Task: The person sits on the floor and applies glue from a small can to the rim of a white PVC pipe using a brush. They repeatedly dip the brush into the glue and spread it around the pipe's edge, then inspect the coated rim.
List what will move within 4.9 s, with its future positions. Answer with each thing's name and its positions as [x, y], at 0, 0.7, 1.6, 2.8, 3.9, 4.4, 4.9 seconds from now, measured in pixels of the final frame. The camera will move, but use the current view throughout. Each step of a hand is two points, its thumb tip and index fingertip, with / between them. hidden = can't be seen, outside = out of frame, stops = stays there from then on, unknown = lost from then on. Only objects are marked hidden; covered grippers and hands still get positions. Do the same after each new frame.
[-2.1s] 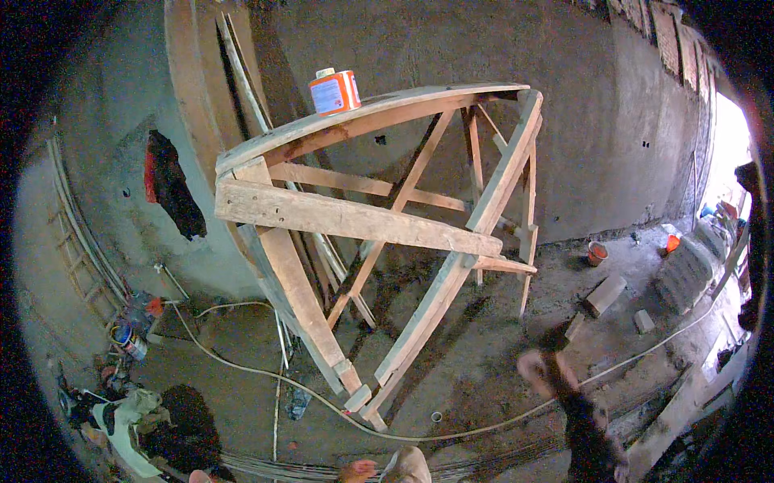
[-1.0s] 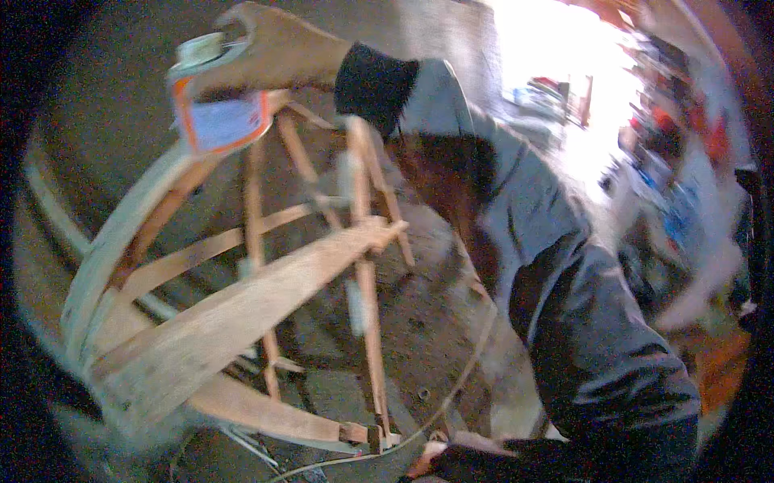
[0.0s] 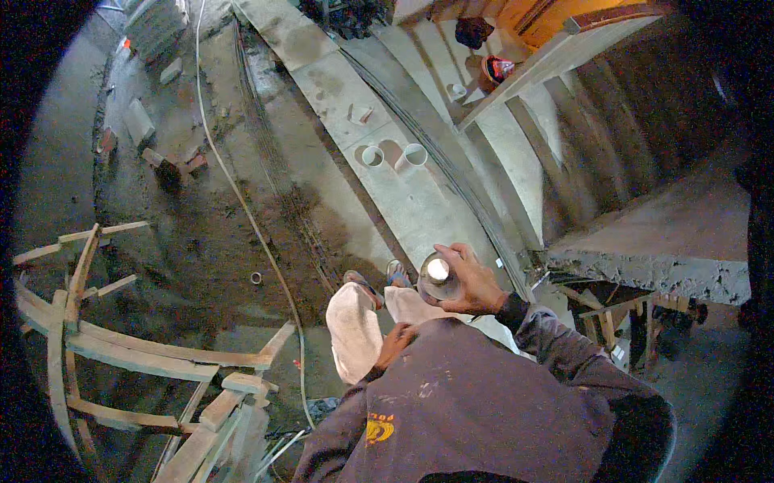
orange-labelled metal glue can: [440, 280] [399, 228] [383, 90] [377, 121] [371, 134] stops
white can cap with glue brush: [438, 270] [393, 217] [378, 76] [371, 112] [366, 129] stops
left hand: [412, 331]/[411, 325] [439, 321]/[440, 319] [437, 309]/[432, 311] [387, 233]/[383, 231] [367, 140]/[353, 127] [362, 140]/[354, 128] [371, 146]/[354, 131]
right hand: [443, 304]/[439, 246] [402, 249]/[388, 198] [384, 100]/[379, 71] [381, 127]/[368, 108] [371, 135]/[367, 124] [363, 136]/[364, 127] [360, 134]/[359, 130]

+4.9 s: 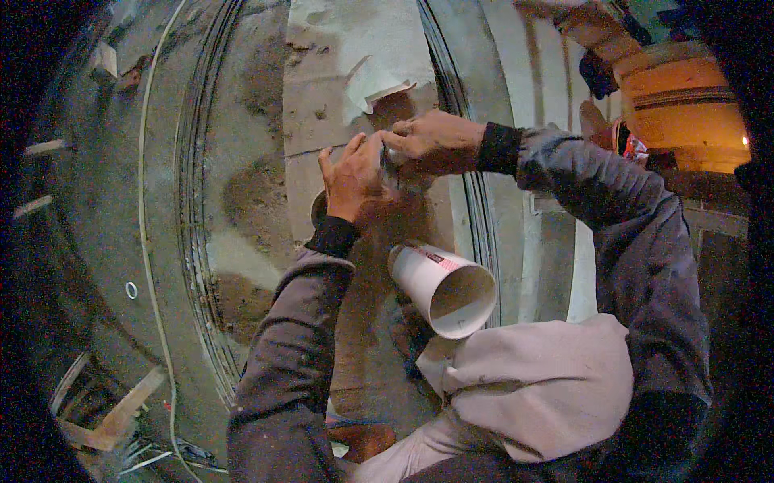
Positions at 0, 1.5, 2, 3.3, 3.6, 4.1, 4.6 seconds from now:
white can cap with glue brush: [393, 151] [411, 142] [423, 127] [453, 117] [439, 119] [418, 103] [413, 135]
short white PVC pipe piece: [322, 211] [322, 211] [338, 202] [322, 160] [337, 157] [321, 167] [313, 167]
left hand: [398, 189]/[378, 136] [366, 253]/[300, 216] [354, 213]/[313, 165] [308, 172]/[290, 119] [317, 172]/[301, 120] [278, 156]/[290, 118] [270, 174]/[258, 105]
right hand: [387, 153]/[391, 139] [417, 154]/[396, 121] [423, 141]/[415, 111] [462, 112]/[448, 108] [443, 125]/[428, 110] [425, 140]/[413, 78] [414, 163]/[395, 113]

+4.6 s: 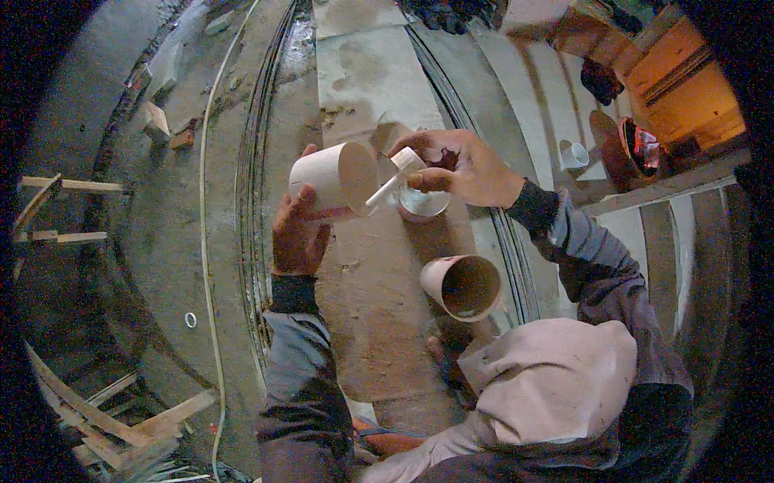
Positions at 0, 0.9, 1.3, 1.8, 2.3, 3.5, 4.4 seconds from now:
orange-labelled metal glue can: [423, 198] [423, 198] [423, 198] [423, 198] [423, 198] [393, 191] [373, 200]
white can cap with glue brush: [405, 165] [411, 176] [409, 133] [410, 185] [420, 174] [404, 158] [389, 183]
short white PVC pipe piece: [334, 182] [329, 184] [337, 187] [334, 188] [342, 191] [325, 224] [314, 225]
left hand: [315, 200]/[303, 157] [307, 200]/[306, 157] [309, 194]/[315, 154] [300, 197]/[311, 155] [317, 193]/[319, 157] [305, 252]/[295, 233] [283, 233]/[294, 203]
right hand: [407, 184]/[392, 153] [416, 193]/[400, 155] [407, 161]/[405, 123] [421, 200]/[404, 164] [427, 186]/[415, 155] [395, 176]/[402, 155] [380, 192]/[400, 170]

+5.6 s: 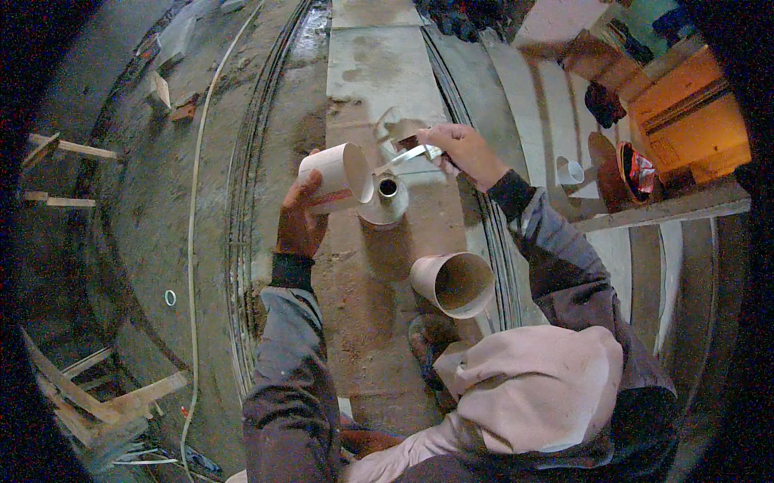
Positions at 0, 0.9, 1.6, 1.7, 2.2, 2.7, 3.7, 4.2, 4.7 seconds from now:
white can cap with glue brush: [427, 149] [399, 155] [405, 155] [403, 159] [402, 164] [408, 138] [405, 170] [410, 188] [419, 190]
short white PVC pipe piece: [335, 179] [333, 176] [333, 175] [331, 175] [332, 175] [336, 179] [315, 194] [308, 191] [307, 186]
left hand: [312, 174]/[324, 158] [307, 171]/[321, 150] [305, 170]/[316, 147] [305, 171]/[316, 146] [315, 181]/[314, 148] [303, 173]/[317, 147] [294, 217]/[295, 172] [290, 198]/[285, 165] [282, 188]/[285, 160]
right hand: [421, 136]/[422, 148] [393, 156]/[397, 160] [396, 178]/[400, 143] [396, 177]/[396, 144] [397, 174]/[395, 157] [396, 150]/[408, 120] [397, 188]/[388, 159] [406, 202]/[403, 178] [415, 201]/[418, 180]

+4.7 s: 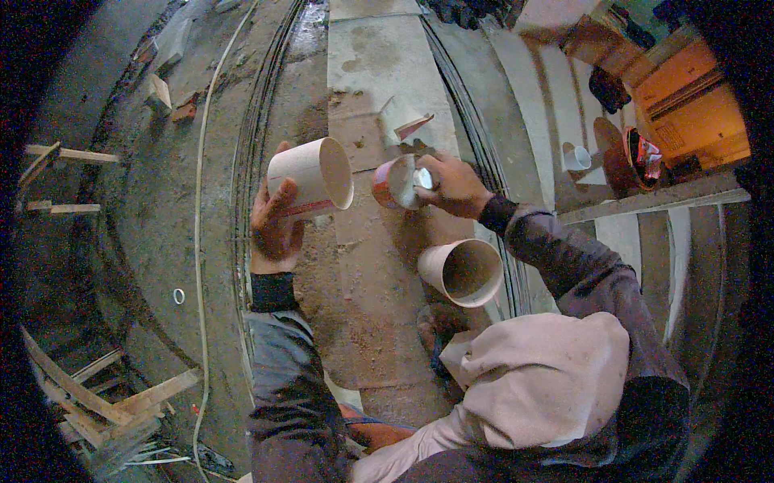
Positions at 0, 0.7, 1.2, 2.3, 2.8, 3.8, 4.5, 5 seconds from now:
white can cap with glue brush: [424, 179] [434, 145] [425, 121] [413, 115] [411, 136] [418, 110] [442, 114] [410, 158]
short white PVC pipe piece: [311, 179] [319, 172] [340, 163] [340, 159] [335, 151] [338, 154] [325, 161] [313, 175]
left hand: [285, 181]/[288, 153] [295, 175]/[301, 153] [315, 163]/[321, 138] [329, 171]/[324, 135] [303, 161]/[315, 128] [305, 155]/[319, 129] [288, 164]/[305, 133] [278, 195]/[288, 157]
right hand: [421, 190]/[423, 168] [428, 151]/[429, 141] [426, 116]/[414, 120] [405, 140]/[401, 95] [408, 138]/[391, 123] [413, 140]/[401, 100] [432, 139]/[425, 108] [409, 175]/[400, 157]

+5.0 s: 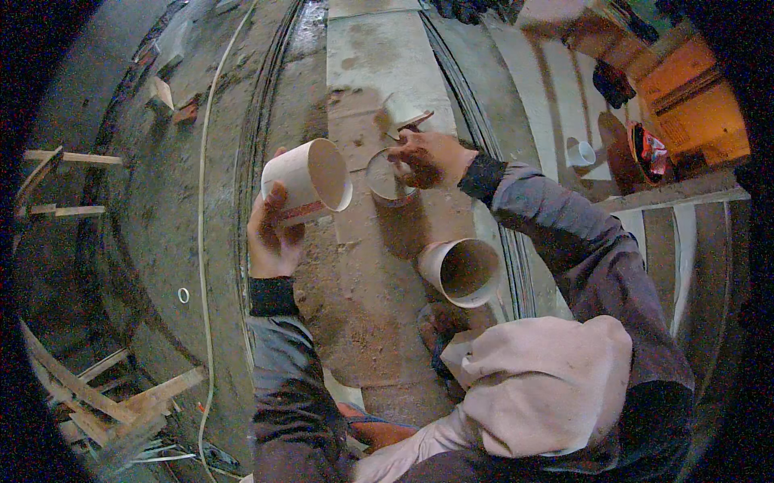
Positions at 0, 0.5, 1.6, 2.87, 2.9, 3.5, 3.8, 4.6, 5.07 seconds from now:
orange-labelled metal glue can: [392, 180] [413, 179] [401, 186] stops
white can cap with glue brush: [408, 159] [445, 186] [455, 145] [403, 124] [400, 123] [404, 159] [405, 118] [405, 144] [394, 132]
short white PVC pipe piece: [307, 182] [299, 180] [318, 181] [330, 170] stops
left hand: [272, 204]/[283, 164] [259, 186]/[276, 159] [287, 177]/[301, 151] [328, 202]/[311, 147] [324, 201]/[310, 148] [306, 198]/[304, 144] [301, 185]/[302, 144] [292, 173]/[302, 140] [290, 181]/[308, 148]
right hand: [407, 177]/[398, 159] [438, 197]/[440, 173] [450, 135]/[446, 135] [393, 146]/[380, 108] [393, 146]/[380, 109] [404, 181]/[390, 154] [397, 125]/[388, 108] [397, 166]/[379, 131] [393, 152]/[376, 120]

